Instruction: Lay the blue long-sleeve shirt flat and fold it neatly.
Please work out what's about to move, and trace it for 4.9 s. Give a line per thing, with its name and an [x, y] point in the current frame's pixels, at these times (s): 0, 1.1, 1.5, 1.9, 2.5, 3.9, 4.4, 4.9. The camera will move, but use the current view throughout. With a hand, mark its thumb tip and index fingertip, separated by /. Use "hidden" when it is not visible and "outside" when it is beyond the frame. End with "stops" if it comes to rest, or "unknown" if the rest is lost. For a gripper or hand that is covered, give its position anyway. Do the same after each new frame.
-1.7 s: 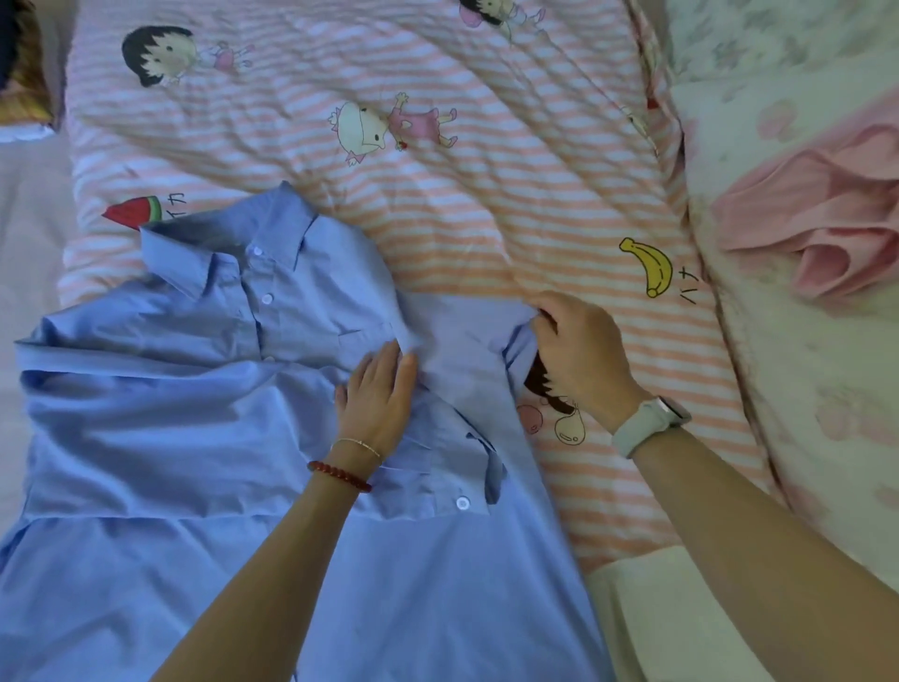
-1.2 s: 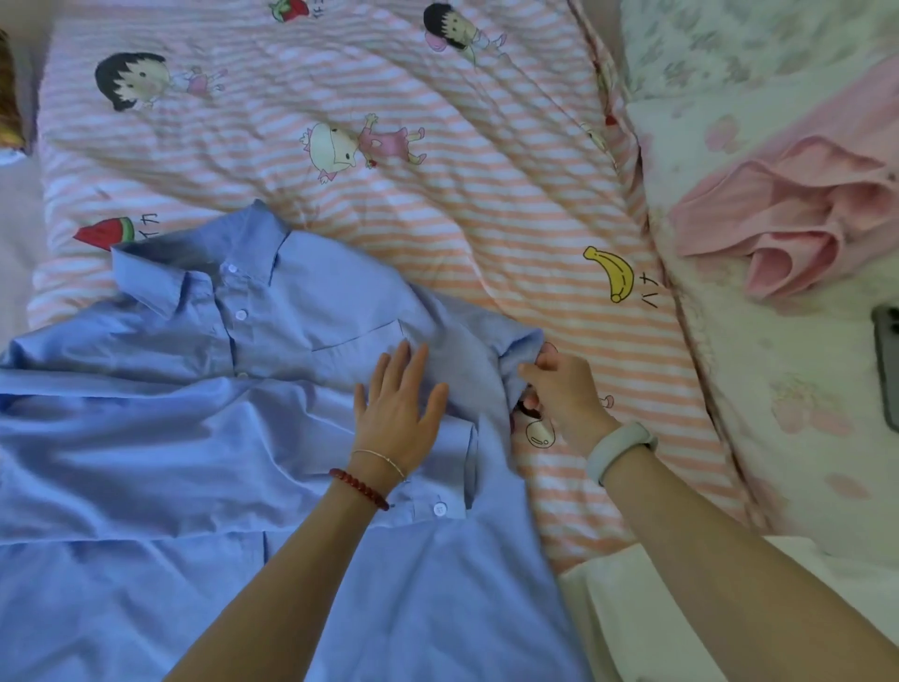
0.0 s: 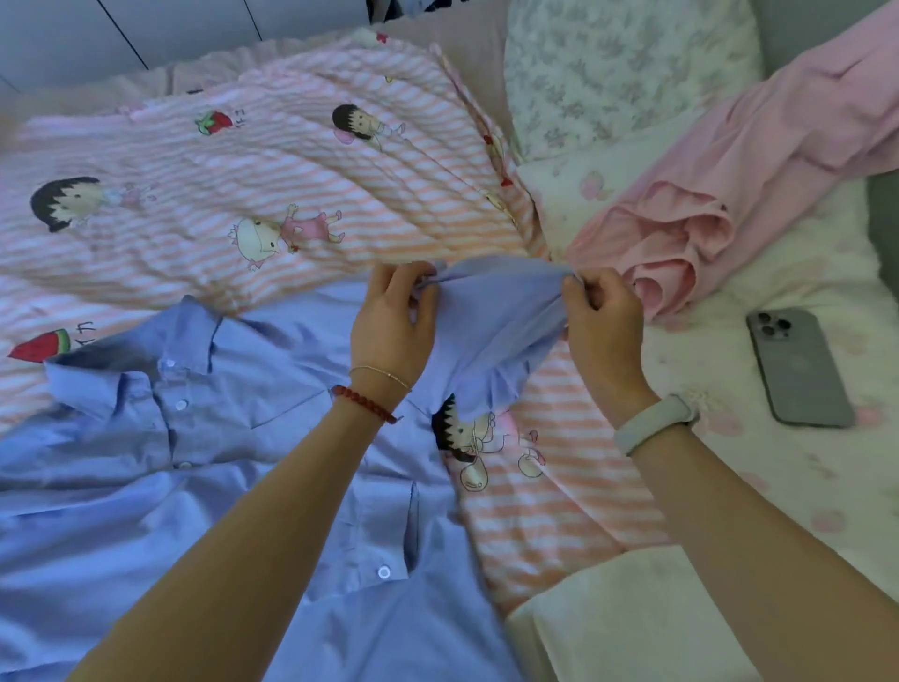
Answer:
blue long-sleeve shirt: [225, 534] [198, 623] [179, 642] [168, 660] [185, 631] [168, 516] [153, 520] [207, 497]
left hand: [429, 284]/[430, 264] [174, 449]/[250, 441] [108, 607]/[108, 593] outside outside outside outside [65, 402]/[62, 393]
right hand: [566, 277]/[566, 292] [337, 422]/[315, 404] [311, 594]/[297, 558] [250, 621]/[237, 565] [267, 596]/[280, 547] [116, 425]/[111, 409] [72, 442]/[97, 450] [219, 313]/[237, 306]

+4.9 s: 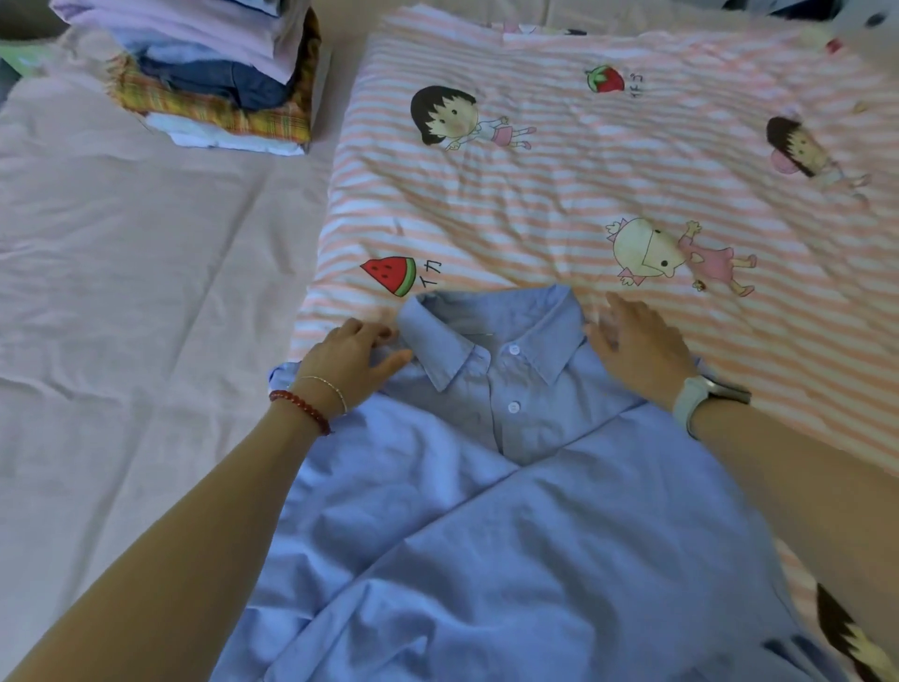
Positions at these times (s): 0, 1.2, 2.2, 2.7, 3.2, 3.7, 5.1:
blue long-sleeve shirt: [513, 534] outside outside outside outside outside [546, 592]
left hand: [403, 349]/[390, 330] outside outside outside/[300, 654] outside outside [285, 486]/[282, 485]
right hand: [591, 325]/[600, 321] outside outside outside/[753, 661] [567, 680]/[556, 604] [610, 637]/[590, 573] [845, 571]/[854, 551]

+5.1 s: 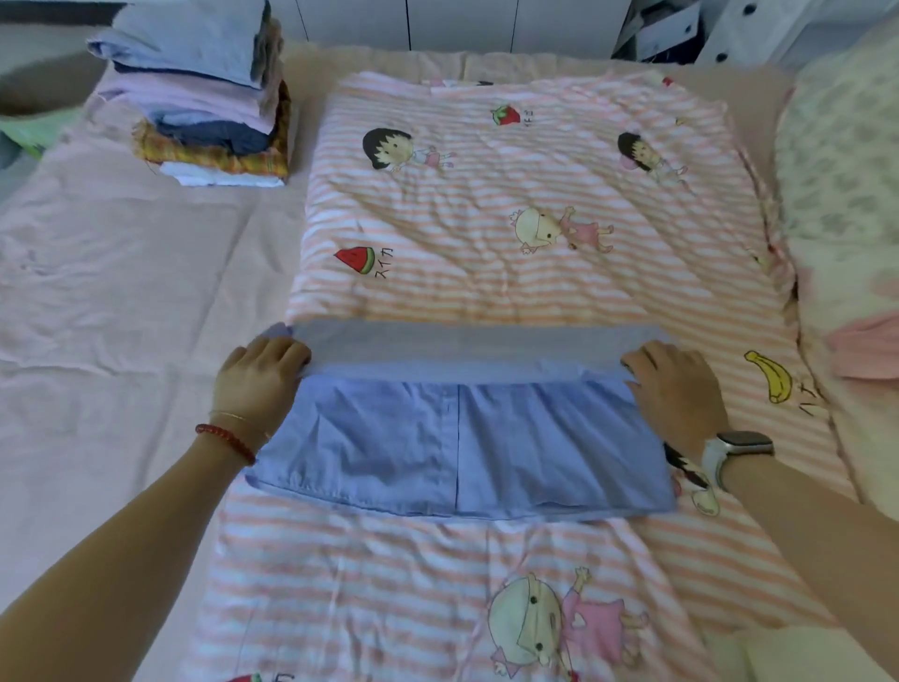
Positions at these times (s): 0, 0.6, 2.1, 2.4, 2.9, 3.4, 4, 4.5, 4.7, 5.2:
blue long-sleeve shirt: [461, 415] [451, 429] [460, 430] [436, 431] [443, 434] [434, 431] [347, 419] [335, 425] [338, 426] [349, 427]
left hand: [294, 364]/[292, 365] [326, 474]/[322, 449] [424, 409]/[423, 373] [472, 431]/[461, 399] [545, 470]/[532, 434] [430, 438]/[435, 420] [315, 419]/[308, 423] [247, 443]/[219, 434] [312, 412]/[292, 372] [282, 405]/[259, 405]
right hand: [644, 389]/[640, 370] [544, 494]/[549, 480] [527, 388]/[523, 357] [653, 395]/[674, 370] [632, 437]/[636, 441] [556, 391]/[554, 381] [380, 438]/[375, 417] [364, 454]/[362, 419] [365, 426]/[365, 386] [431, 416]/[441, 402]

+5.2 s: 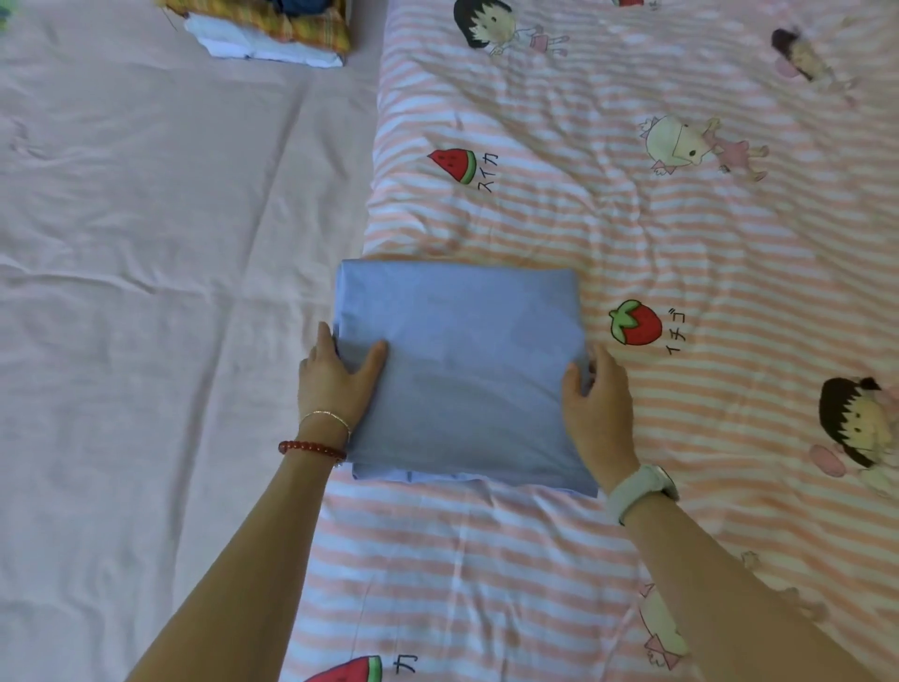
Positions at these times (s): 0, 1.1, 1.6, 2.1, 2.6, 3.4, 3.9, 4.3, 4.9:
blue long-sleeve shirt: [464, 374] [475, 392] outside outside outside outside outside outside outside
left hand: [383, 342]/[347, 341] [346, 340]/[335, 341] outside outside unknown
right hand: [568, 367]/[574, 350] [576, 364]/[567, 360] outside outside outside outside outside outside outside

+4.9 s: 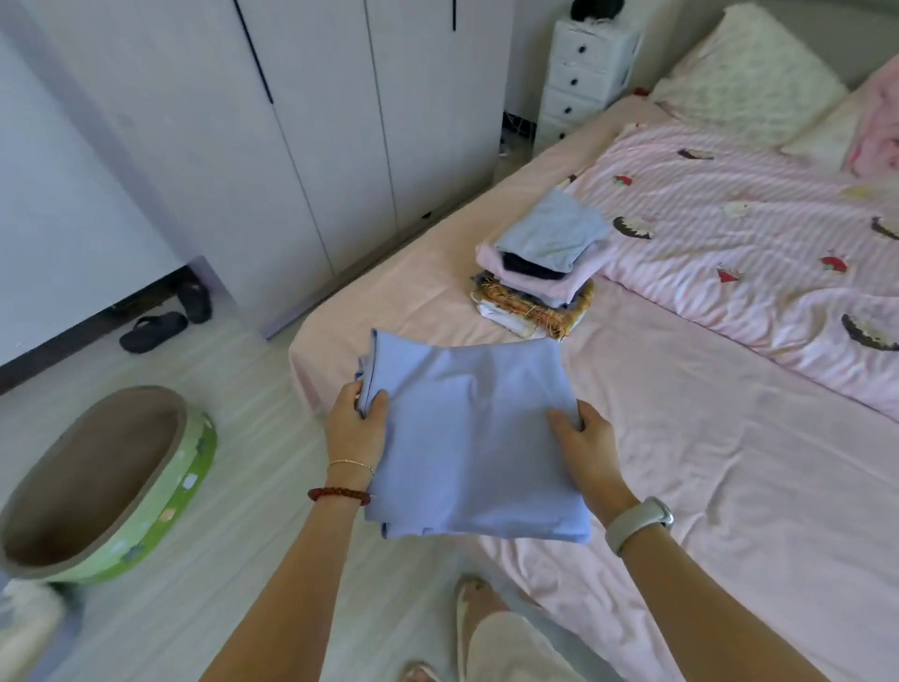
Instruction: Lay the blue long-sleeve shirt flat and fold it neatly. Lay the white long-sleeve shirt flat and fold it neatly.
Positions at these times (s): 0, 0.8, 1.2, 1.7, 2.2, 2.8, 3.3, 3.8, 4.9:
blue long-sleeve shirt: [475, 439] [552, 192] [545, 233] stops
left hand: [381, 389]/[378, 392] [499, 197]/[494, 198] [518, 241]/[480, 248] [550, 250]/[530, 228] [535, 228]/[527, 205] [520, 416]/[525, 389] [760, 666]/[767, 634] outside outside
right hand: [554, 415]/[553, 425] [596, 154]/[594, 155] [579, 195]/[579, 180] [544, 209]/[546, 195] [589, 208]/[591, 192] [664, 567]/[680, 553] outside outside outside

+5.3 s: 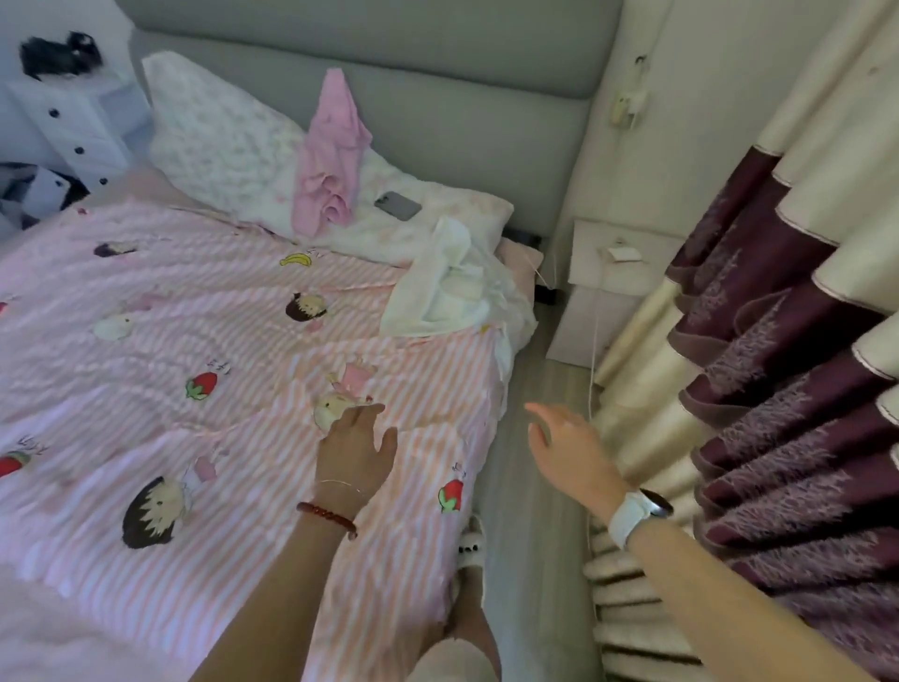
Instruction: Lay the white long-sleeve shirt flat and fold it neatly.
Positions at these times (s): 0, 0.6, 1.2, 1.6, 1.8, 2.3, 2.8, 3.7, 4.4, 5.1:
white long-sleeve shirt: [449, 285] [449, 285] [441, 297] [314, 273] [273, 368] [303, 403] [304, 396] [307, 367] [301, 403] [309, 342]
left hand: [391, 426]/[380, 401] [428, 296]/[404, 288] [396, 285]/[398, 287] [191, 304]/[190, 319] [180, 403]/[105, 445] [324, 408]/[282, 399] [297, 425]/[254, 413] [272, 330]/[275, 332] [335, 325]/[331, 332] [287, 298]/[274, 296]
right hand: [532, 422]/[525, 401] [471, 262]/[471, 236] [425, 273]/[428, 278] [221, 236]/[194, 225] [213, 306]/[171, 285] [355, 370]/[343, 367] [373, 314]/[356, 301] [369, 281]/[355, 274] [395, 337]/[399, 341] [349, 257]/[345, 255]

